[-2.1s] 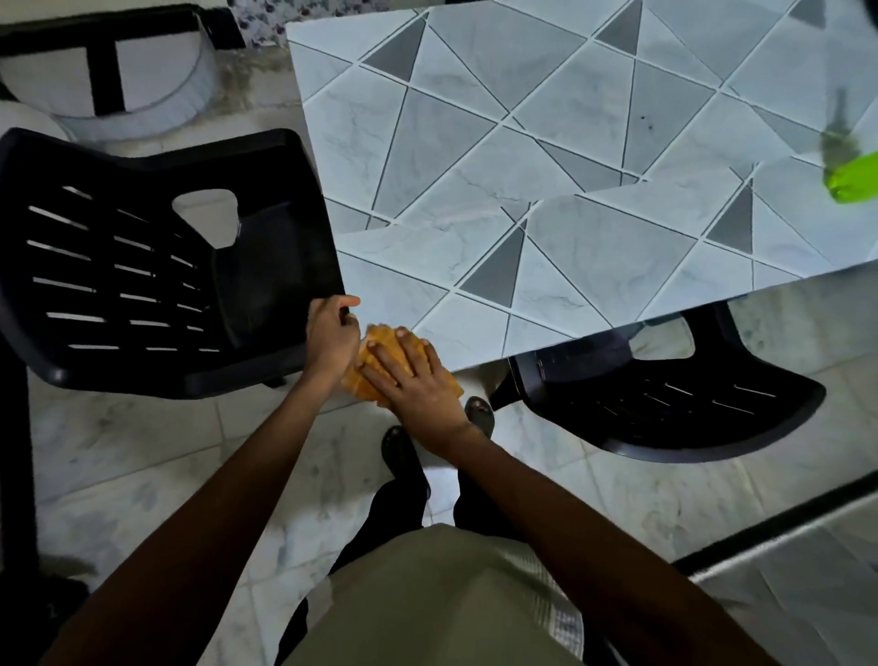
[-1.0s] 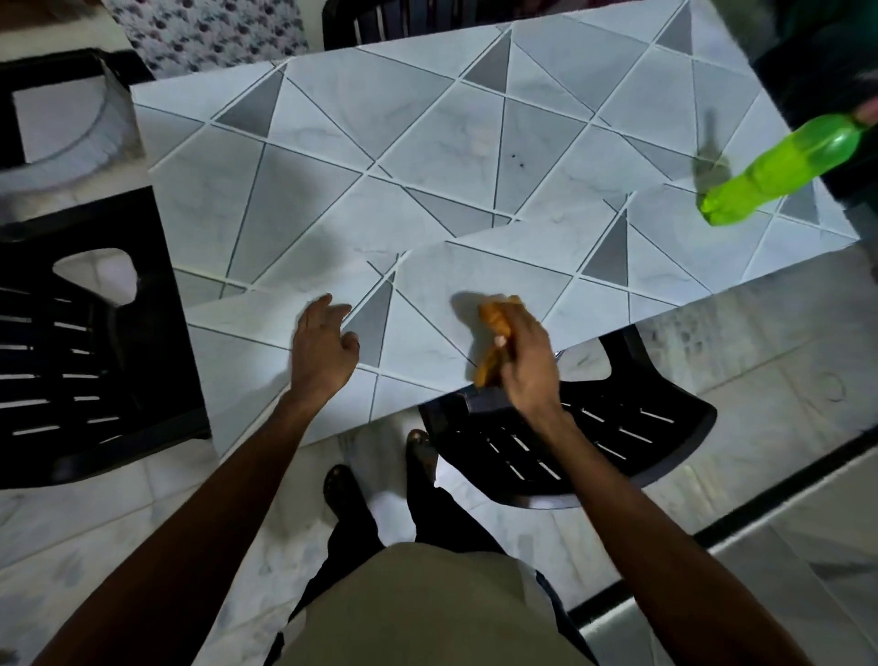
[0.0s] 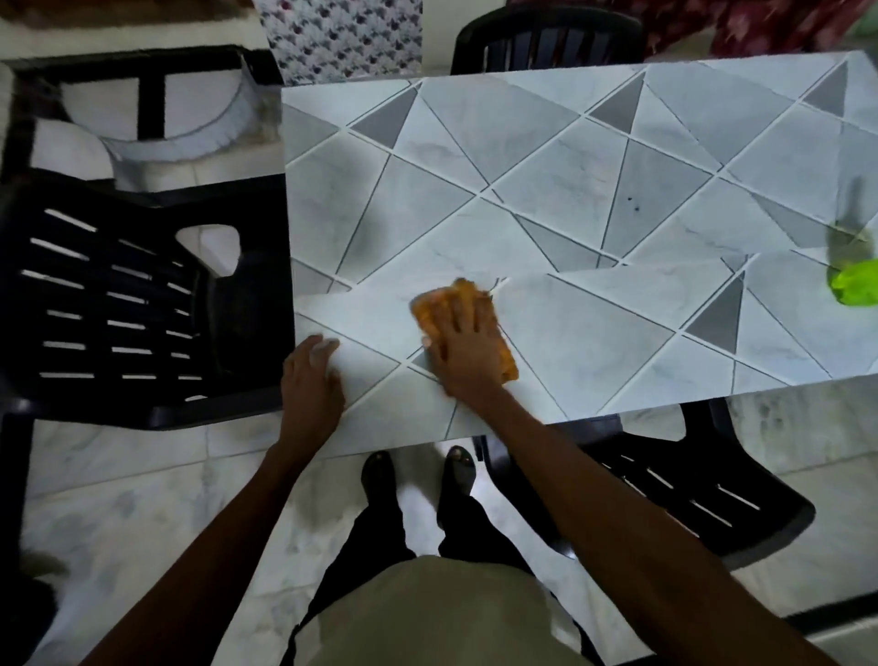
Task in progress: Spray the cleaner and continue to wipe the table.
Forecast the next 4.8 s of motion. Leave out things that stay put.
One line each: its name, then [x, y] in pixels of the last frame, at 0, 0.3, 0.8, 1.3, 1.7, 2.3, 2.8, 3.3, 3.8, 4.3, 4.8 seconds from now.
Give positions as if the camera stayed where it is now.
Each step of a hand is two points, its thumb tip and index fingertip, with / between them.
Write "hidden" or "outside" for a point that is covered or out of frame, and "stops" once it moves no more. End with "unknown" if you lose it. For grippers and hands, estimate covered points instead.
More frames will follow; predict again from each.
orange cleaning rag: [461, 324] [440, 390] [354, 424] [354, 445] [567, 436] [616, 391] [574, 387] [359, 461] [304, 468] [459, 441] [539, 368]
left hand: [328, 379]/[332, 348] [289, 373]/[309, 342] [272, 361]/[290, 340] [286, 365]/[302, 344] [407, 360]/[423, 343] [425, 384]/[437, 354] [351, 406]/[358, 377] [286, 404]/[319, 379] [275, 410]/[308, 384] [323, 382]/[346, 364] [385, 361]/[401, 344]
right hand: [430, 340]/[440, 308] [423, 413]/[410, 383] [340, 450]/[316, 429] [341, 467]/[323, 444] [584, 412]/[570, 394] [602, 392]/[587, 371] [561, 384]/[553, 362] [366, 450]/[342, 439] [294, 474]/[280, 469] [483, 401]/[446, 409] [554, 354]/[563, 339]

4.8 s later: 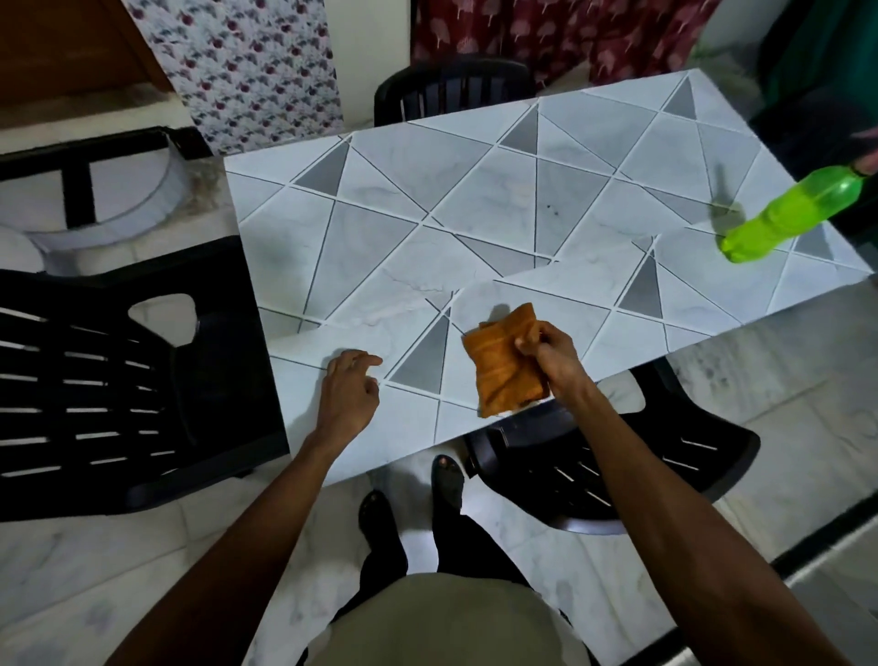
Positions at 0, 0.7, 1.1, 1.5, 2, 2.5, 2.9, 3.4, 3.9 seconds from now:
orange cleaning rag: [505, 361] [496, 313] [491, 361] [468, 357] [527, 331] [627, 339] [612, 296] [458, 307] [417, 236]
left hand: [365, 384]/[377, 365] [333, 392]/[324, 372] [341, 385]/[330, 363] [401, 345]/[396, 323] [458, 333]/[456, 313] [460, 331]/[459, 311] [458, 334]/[457, 312] [410, 322]/[400, 302] [324, 320]/[317, 304]
right hand: [514, 345]/[519, 331] [463, 316]/[476, 288] [482, 392]/[471, 359] [458, 393]/[448, 356] [507, 359]/[503, 330] [606, 349]/[619, 330] [594, 294]/[611, 276] [446, 333]/[437, 302] [397, 244]/[407, 220]

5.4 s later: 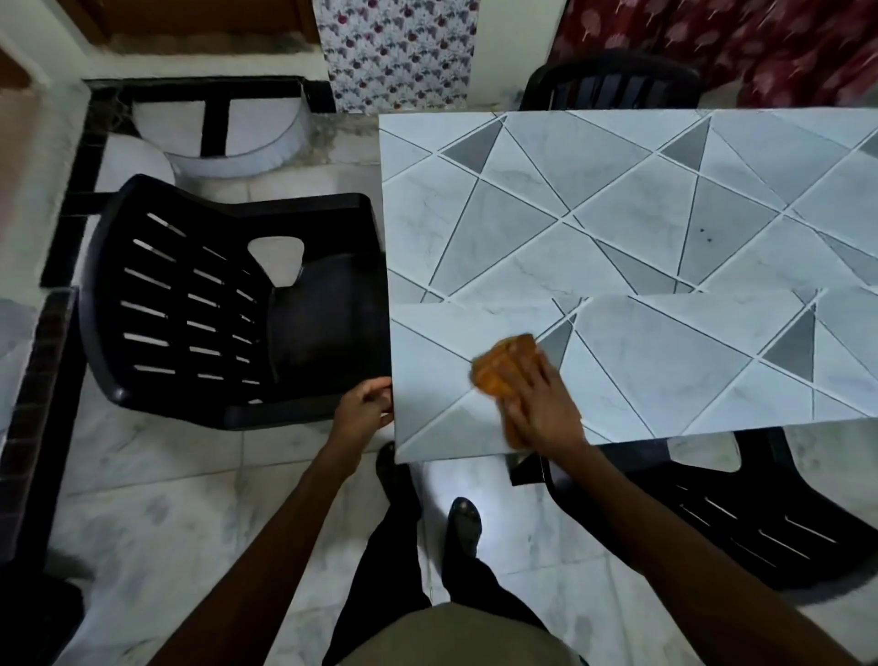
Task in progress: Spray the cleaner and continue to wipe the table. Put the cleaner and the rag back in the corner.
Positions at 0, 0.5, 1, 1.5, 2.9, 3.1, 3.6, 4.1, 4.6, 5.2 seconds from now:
orange cleaning rag: [510, 378] [540, 440] [428, 464] [565, 514] outside outside outside outside outside outside
left hand: [388, 402]/[394, 389] [396, 430]/[404, 407] [380, 441]/[391, 420] [461, 438]/[472, 427] outside outside outside outside outside unknown
right hand: [506, 400]/[498, 366] [536, 471]/[519, 435] [428, 522]/[406, 481] [594, 488]/[559, 469] outside outside outside outside outside outside

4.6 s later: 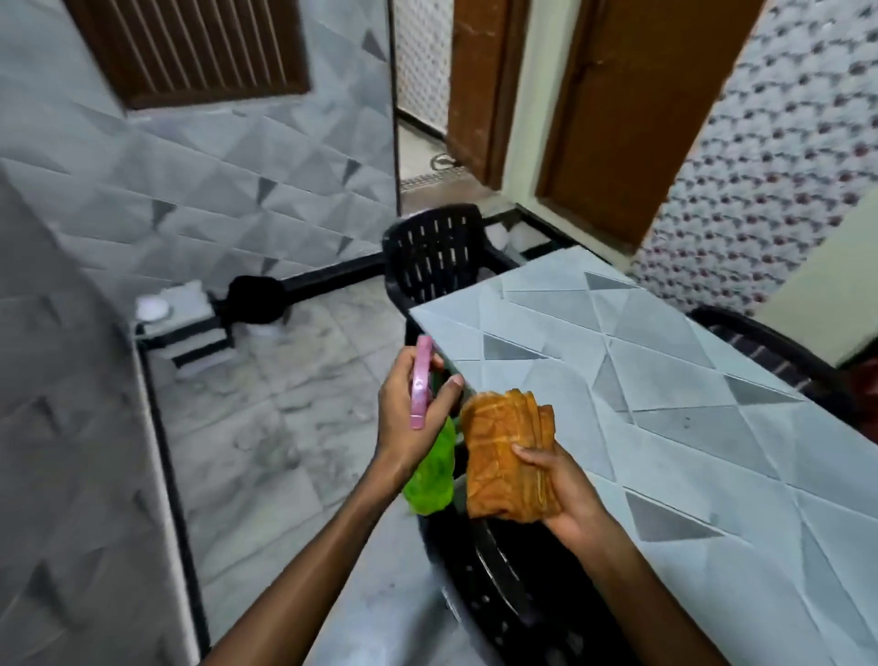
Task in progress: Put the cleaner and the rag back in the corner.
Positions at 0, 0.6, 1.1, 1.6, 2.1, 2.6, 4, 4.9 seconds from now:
orange cleaning rag: [508, 455] [270, 325] [180, 225] [138, 183] [158, 218] [181, 284] [183, 292] [185, 291]
green spray bottle with pink nozzle: [429, 456] [184, 335] [114, 233] [68, 177] [86, 197] [131, 266] [136, 275] [143, 287]
small white bowl: [152, 308] [152, 308] [152, 308] [152, 308] [152, 308] [152, 308] [152, 308] [146, 288]
left hand: [456, 378]/[440, 369] [164, 255]/[146, 240] [87, 161]/[75, 158] [47, 118]/[38, 115] [73, 158]/[63, 153] [121, 237]/[115, 238] [137, 256]/[121, 256] [132, 292]/[133, 291]
right hand: [510, 455]/[508, 431] [255, 311]/[254, 302] [161, 202]/[163, 202] [116, 161]/[123, 165] [139, 198]/[150, 203] [168, 271]/[176, 277] [183, 283]/[187, 283] [158, 282]/[160, 282]

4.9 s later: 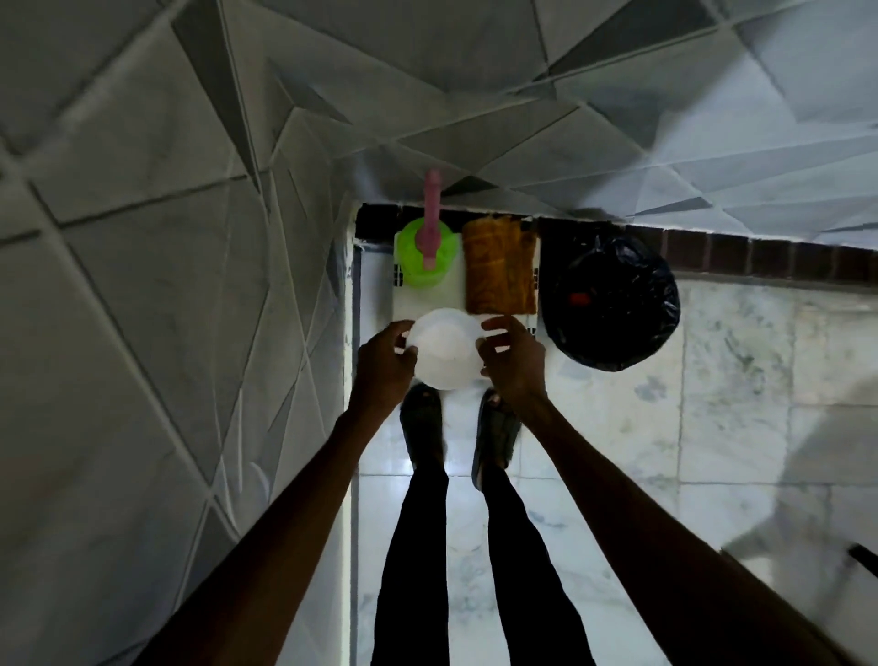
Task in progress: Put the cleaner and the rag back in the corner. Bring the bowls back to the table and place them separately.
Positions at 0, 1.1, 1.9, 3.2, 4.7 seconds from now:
small white bowl: [447, 349] outside hidden hidden outside
small white bowl: [447, 352] hidden hidden hidden outside

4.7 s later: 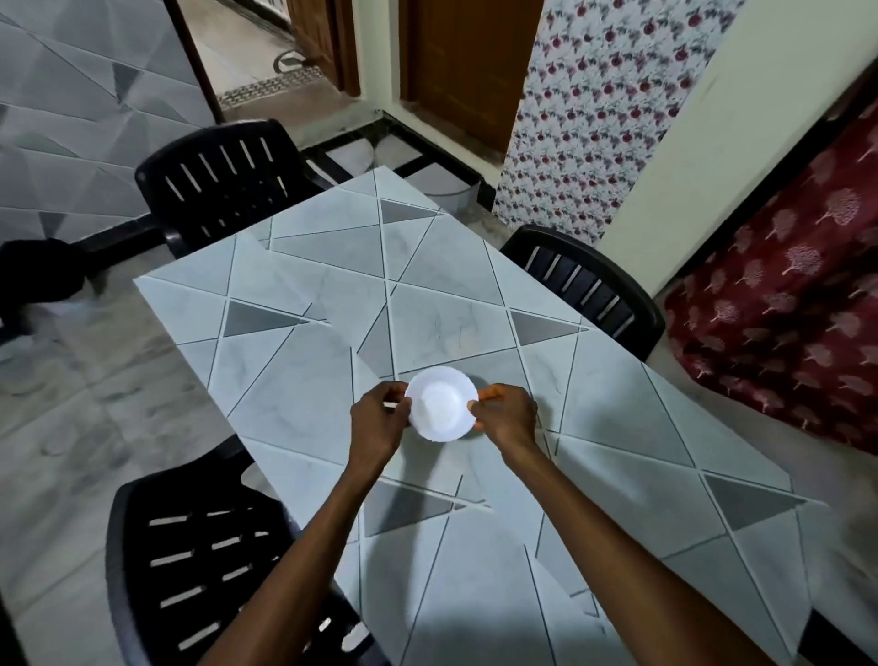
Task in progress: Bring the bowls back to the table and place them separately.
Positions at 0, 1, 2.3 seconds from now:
small white bowl: [442, 402] [429, 353] [494, 419]
small white bowl: [442, 405] [429, 355] [435, 358]
left hand: [406, 401]/[408, 393] [401, 350]/[409, 345] [405, 370]/[408, 357]
right hand: [470, 410]/[473, 405] [455, 364]/[457, 355] [519, 432]/[522, 426]

